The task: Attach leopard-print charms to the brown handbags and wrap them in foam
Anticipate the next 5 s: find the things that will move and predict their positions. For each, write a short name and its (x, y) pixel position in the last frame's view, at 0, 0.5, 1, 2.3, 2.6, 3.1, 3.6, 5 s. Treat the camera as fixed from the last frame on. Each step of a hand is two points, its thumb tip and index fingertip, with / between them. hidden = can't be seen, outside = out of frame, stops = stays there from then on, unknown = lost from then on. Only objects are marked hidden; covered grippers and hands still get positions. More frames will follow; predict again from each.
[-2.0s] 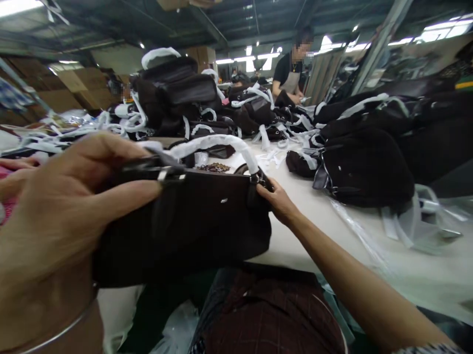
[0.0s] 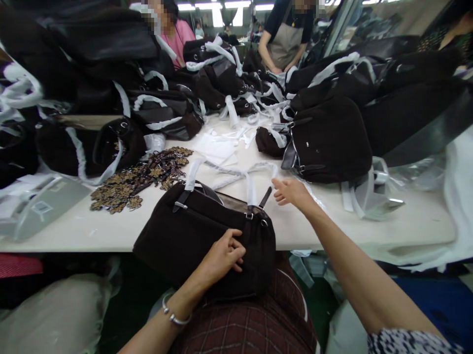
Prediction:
dark brown handbag with wrapped handles: (205, 239) (207, 253) (209, 259) (207, 243) (206, 237) (200, 229) hidden (215, 250)
white foam sheet: hidden hidden hidden hidden (214, 147) (214, 147) (219, 148) (252, 172)
left hand: (247, 250)/(244, 235) (248, 256)/(244, 244) (242, 228)/(243, 220) (247, 227)/(249, 223) (245, 224)/(248, 221) (245, 221)/(247, 216) unknown
right hand: (268, 182)/(273, 189) (261, 229)/(253, 217) (256, 223)/(253, 213) (271, 204)/(268, 208) (258, 187)/(255, 189) (220, 158)/(223, 147) (223, 152)/(225, 154) (265, 184)/(269, 179)

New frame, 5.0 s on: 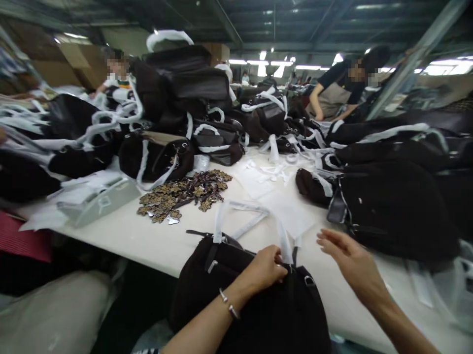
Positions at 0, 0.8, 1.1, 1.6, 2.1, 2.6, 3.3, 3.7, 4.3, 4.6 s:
dark brown handbag with wrapped handles: (248, 300) (242, 281) (243, 282) (247, 316) stops
leopard-print charm with metal ring: hidden hidden (185, 175) (215, 212) (271, 282) (284, 301) (296, 331) (290, 335) (283, 330) (285, 332)
left hand: (287, 274)/(288, 261) (193, 189)/(192, 188) (183, 175)/(185, 177) (214, 198)/(216, 200) (261, 277)/(262, 280) (264, 291)/(266, 294) (289, 309)/(293, 304) (289, 302)/(284, 312) (292, 302)/(288, 312) (284, 303)/(287, 310)
right hand: (325, 242)/(325, 233) (264, 278)/(256, 272) (263, 278)/(255, 272) (265, 262)/(257, 255) (300, 295)/(284, 286) (315, 316)/(302, 306) (309, 316)/(297, 314) (304, 318)/(292, 305) (298, 316)/(295, 315) (294, 313)/(294, 313)

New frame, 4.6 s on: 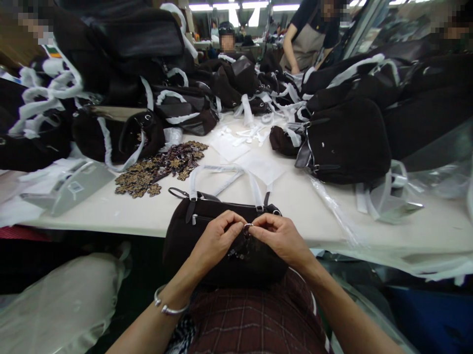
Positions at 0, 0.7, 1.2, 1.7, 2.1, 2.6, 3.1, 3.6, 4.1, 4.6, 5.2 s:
dark brown handbag with wrapped handles: (225, 248) (225, 248) (225, 248) (225, 248) (225, 248) (225, 248) (225, 248) (222, 243) stops
leopard-print charm with metal ring: (243, 241) (249, 240) (246, 236) (252, 243) (250, 240) (250, 241) (266, 244) (268, 231) (265, 226) (261, 228) (254, 228)
left hand: (242, 223)/(246, 228) (248, 227)/(247, 232) (243, 223)/(248, 226) (236, 223)/(243, 221) (246, 223)/(252, 223) (251, 230)/(248, 235) (260, 221)/(258, 226) (263, 208)/(261, 208) (261, 209)/(261, 207) stops
right hand: (250, 228)/(252, 230) (252, 224)/(254, 227) (252, 230)/(245, 222) (251, 231)/(251, 235) (251, 232)/(250, 236) (254, 239)/(255, 242) (275, 227)/(270, 234) (269, 208)/(270, 215) (268, 204)/(270, 211) (264, 207)/(265, 215) (258, 219)/(263, 220)

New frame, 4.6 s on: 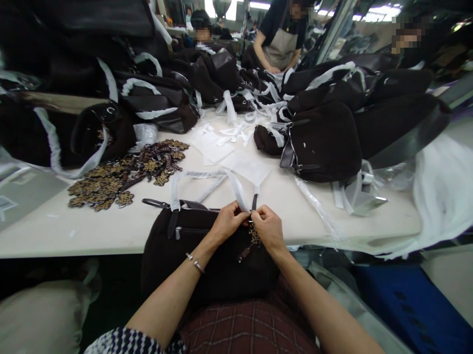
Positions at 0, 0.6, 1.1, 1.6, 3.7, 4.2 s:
dark brown handbag with wrapped handles: (210, 254) (211, 258) (213, 262) (218, 262) stops
leopard-print charm with metal ring: (253, 235) (245, 237) (245, 237) (249, 244) (244, 236) (246, 243)
white foam sheet: (251, 168) (251, 168) (251, 168) (251, 168) (327, 252) (237, 298)
left hand: (250, 214)/(251, 211) (249, 213)/(249, 212) (249, 215)/(249, 213) (252, 230)/(249, 231) (243, 229)/(241, 231) (253, 236)/(246, 233)
right hand: (255, 212)/(256, 220) (250, 227)/(254, 226) (252, 224)/(254, 228) (252, 238)/(252, 234) (333, 251)/(313, 245) (245, 238)/(244, 237)

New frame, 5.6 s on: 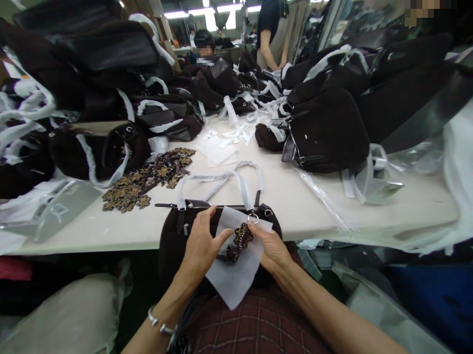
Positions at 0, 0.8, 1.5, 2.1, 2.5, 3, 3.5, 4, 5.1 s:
leopard-print charm with metal ring: (239, 241) (249, 229) (235, 260) (240, 243) hidden hidden hidden hidden hidden
white foam sheet: (236, 258) (245, 259) (237, 262) (234, 261) (228, 268) (225, 264) (234, 232) (237, 230) (242, 243)
left hand: (230, 231)/(221, 211) (234, 249)/(245, 229) (243, 235)/(243, 236) (243, 235)/(239, 238) (244, 236)/(239, 237) (238, 241)/(241, 234) (243, 242)/(233, 230) (236, 232)/(231, 236) (247, 233)/(240, 231)
right hand: (248, 223)/(248, 220) (245, 226)/(248, 225) (248, 223)/(247, 223) (259, 245)/(259, 226) (249, 243)/(241, 247) (242, 231)/(229, 212) (240, 226)/(234, 219) (242, 229)/(235, 223) unknown

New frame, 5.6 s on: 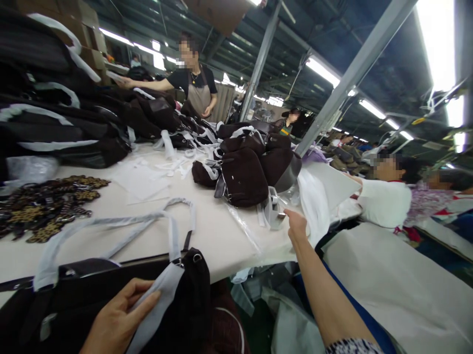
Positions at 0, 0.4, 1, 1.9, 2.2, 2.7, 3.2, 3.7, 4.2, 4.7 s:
leopard-print charm with metal ring: hidden hidden hidden hidden hidden outside outside (112, 350) (111, 345) hidden
white foam sheet: (159, 303) (148, 320) (146, 310) (154, 304) (138, 352) outside outside outside outside outside
piece of clear tape: (283, 213) (254, 229) (155, 283) hidden hidden hidden hidden hidden hidden hidden
left hand: (164, 289)/(159, 288) (163, 285)/(159, 289) (157, 288)/(156, 290) (159, 296)/(161, 291) (152, 301)/(160, 290) (116, 343)/(133, 339) outside/(132, 343) outside/(125, 335) (90, 353)/(106, 327) (120, 347)/(126, 327)

